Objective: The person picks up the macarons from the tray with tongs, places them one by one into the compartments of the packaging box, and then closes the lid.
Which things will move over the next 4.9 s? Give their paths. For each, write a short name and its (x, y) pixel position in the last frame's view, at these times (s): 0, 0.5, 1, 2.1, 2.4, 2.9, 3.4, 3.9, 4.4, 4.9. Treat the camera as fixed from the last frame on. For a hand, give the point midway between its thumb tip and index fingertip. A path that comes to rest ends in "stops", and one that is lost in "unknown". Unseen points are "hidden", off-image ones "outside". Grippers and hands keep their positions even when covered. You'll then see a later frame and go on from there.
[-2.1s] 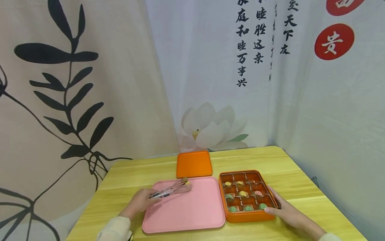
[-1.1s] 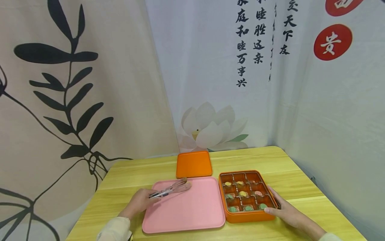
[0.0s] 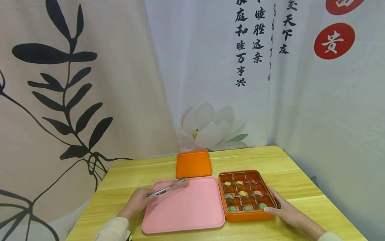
metal tongs: (167, 188) (169, 187) (176, 182) (222, 174) (232, 174) (230, 172) (218, 170) (200, 167) (181, 167) (153, 165)
yellow macaron: (184, 182) (185, 180) (192, 176) (238, 170) (248, 171) (251, 181) stops
left hand: (156, 196) (156, 195) (165, 188) (208, 181) (217, 181) (218, 179) (207, 177) (190, 174) (172, 174) (146, 173)

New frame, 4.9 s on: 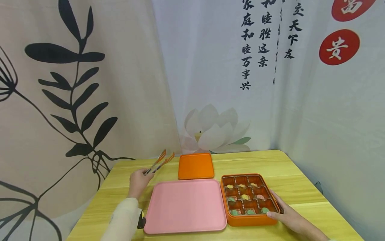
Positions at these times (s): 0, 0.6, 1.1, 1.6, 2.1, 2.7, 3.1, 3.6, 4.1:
metal tongs: (157, 165) (143, 169) (143, 172) (142, 173) (144, 176) (146, 168) stops
left hand: (149, 173) (137, 178) (136, 180) (136, 182) (135, 179) (138, 174) (143, 171) (147, 168) (154, 163)

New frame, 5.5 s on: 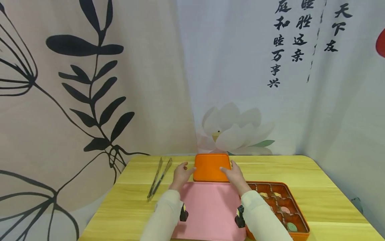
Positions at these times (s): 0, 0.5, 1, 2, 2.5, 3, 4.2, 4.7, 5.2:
orange square box lid: (212, 168) (212, 168) (213, 168) (210, 166) (211, 160) (216, 161) (226, 172) (226, 173) (227, 170)
left hand: (188, 165) (190, 168) (191, 169) (188, 169) (189, 165) (193, 165) (201, 167) stops
right hand: (223, 163) (224, 167) (225, 169) (224, 167) (229, 165) (233, 167) (243, 168) (245, 169) (247, 167)

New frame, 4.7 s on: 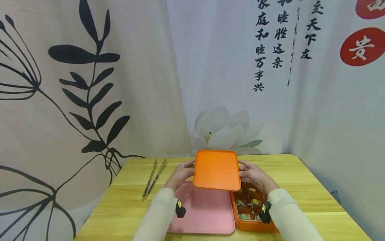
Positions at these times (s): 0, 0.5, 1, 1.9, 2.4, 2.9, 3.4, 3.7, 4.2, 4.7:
orange square box lid: (217, 170) (218, 167) (218, 164) (218, 156) (220, 155) (221, 159) (222, 160) (223, 161) (228, 162) (237, 165)
left hand: (193, 165) (194, 163) (194, 161) (194, 155) (197, 156) (198, 158) (199, 160) (201, 161) (205, 164) (213, 168)
right hand: (233, 166) (235, 163) (236, 160) (236, 153) (237, 152) (237, 156) (238, 157) (239, 158) (245, 159) (255, 165)

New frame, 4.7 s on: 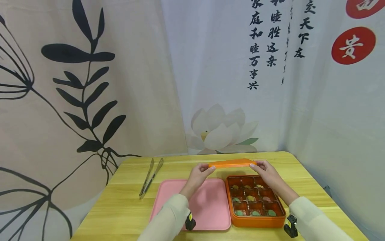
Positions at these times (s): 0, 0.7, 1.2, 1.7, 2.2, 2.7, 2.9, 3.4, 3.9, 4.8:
orange square box lid: (232, 163) (244, 174) (253, 183) (257, 190) (257, 194) stops
left hand: (209, 166) (221, 179) (229, 188) (233, 198) (233, 202) stops
right hand: (249, 163) (263, 178) (273, 191) (278, 200) (278, 206) stops

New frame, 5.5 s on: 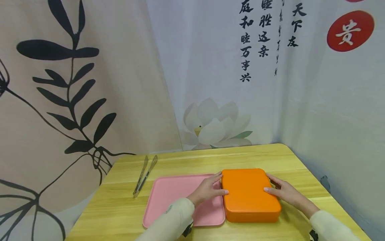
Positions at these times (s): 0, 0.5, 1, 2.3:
right hand: (262, 180) (261, 180) (256, 174) unknown

